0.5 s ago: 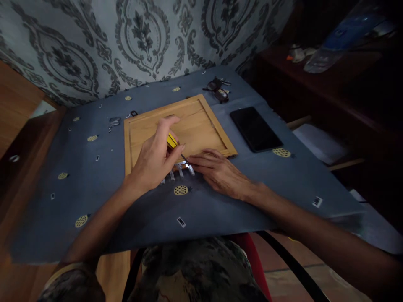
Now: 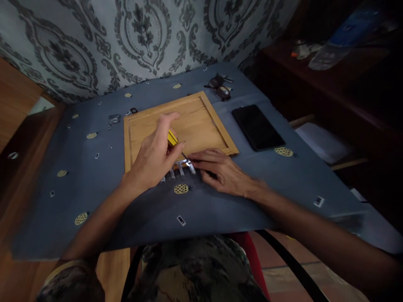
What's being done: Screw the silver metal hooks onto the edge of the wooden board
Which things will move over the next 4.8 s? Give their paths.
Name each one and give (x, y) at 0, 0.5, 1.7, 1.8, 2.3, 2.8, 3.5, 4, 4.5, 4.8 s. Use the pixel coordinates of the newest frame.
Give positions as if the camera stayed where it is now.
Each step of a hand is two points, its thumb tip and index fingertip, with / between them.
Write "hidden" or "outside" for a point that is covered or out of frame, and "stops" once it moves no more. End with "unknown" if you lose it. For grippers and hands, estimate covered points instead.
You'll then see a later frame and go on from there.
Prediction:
left hand: (179, 144)/(181, 117) (180, 144)/(182, 118) (180, 144)/(182, 119) (181, 144)/(182, 119) (181, 144)/(183, 119) (182, 145)/(185, 119) (181, 146)/(187, 115) (187, 147)/(187, 119) (183, 146)/(184, 117) (181, 142)/(179, 114)
right hand: (201, 170)/(187, 168) (194, 167)/(188, 168) (191, 164)/(186, 160) stops

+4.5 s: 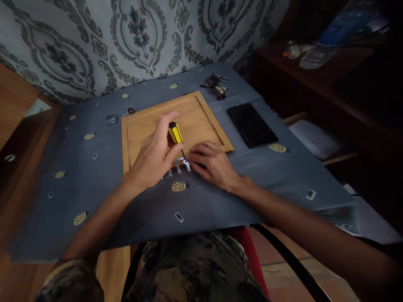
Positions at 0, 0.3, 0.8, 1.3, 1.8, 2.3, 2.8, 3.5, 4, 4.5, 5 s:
left hand: (179, 144)/(180, 115) (177, 140)/(174, 112) (177, 143)/(178, 117) (182, 143)/(180, 119) (177, 141)/(176, 114) (176, 142)/(178, 117) (182, 145)/(182, 121) (175, 143)/(175, 117) (178, 146)/(184, 122) (184, 144)/(180, 141) (180, 144)/(179, 130)

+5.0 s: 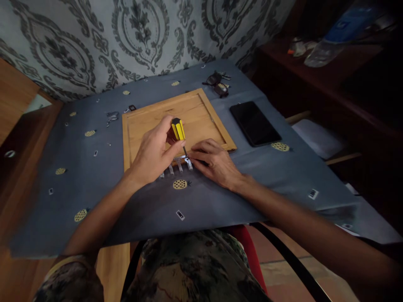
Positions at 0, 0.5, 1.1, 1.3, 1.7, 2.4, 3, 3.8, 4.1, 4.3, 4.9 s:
left hand: (182, 141)/(182, 127) (182, 142)/(182, 128) (186, 141)/(182, 137) (187, 142)/(183, 139) (184, 141)/(183, 137) (186, 140)/(182, 135) (185, 140)/(184, 131) (182, 140)/(183, 120) (182, 139)/(185, 118) (185, 137)/(186, 121) (179, 135)/(181, 117)

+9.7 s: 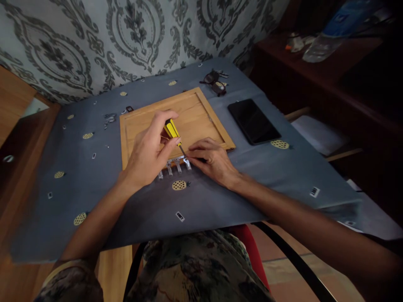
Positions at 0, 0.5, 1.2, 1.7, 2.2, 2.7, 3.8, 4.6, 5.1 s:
left hand: (177, 139)/(180, 118) (178, 140)/(183, 120) (183, 140)/(184, 113) (179, 134)/(174, 108) (179, 138)/(182, 115) (184, 139)/(184, 119) (178, 139)/(186, 118) (182, 141)/(191, 119) (181, 142)/(192, 121)

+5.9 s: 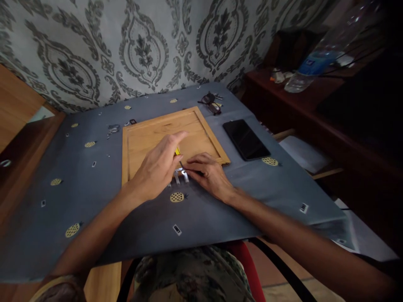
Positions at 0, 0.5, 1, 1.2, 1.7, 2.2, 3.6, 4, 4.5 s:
yellow and black screwdriver: (178, 154) (166, 145) (175, 152) (176, 152) (176, 153) (178, 154) (175, 151) (176, 150) (178, 153)
left hand: (178, 154)/(190, 134) (172, 148)/(174, 119) (177, 153)/(184, 132) (177, 153)/(185, 133) (182, 154)/(186, 134) (179, 154)/(190, 136) (177, 153)/(182, 132) (183, 155)/(185, 134) (180, 156)/(190, 137)

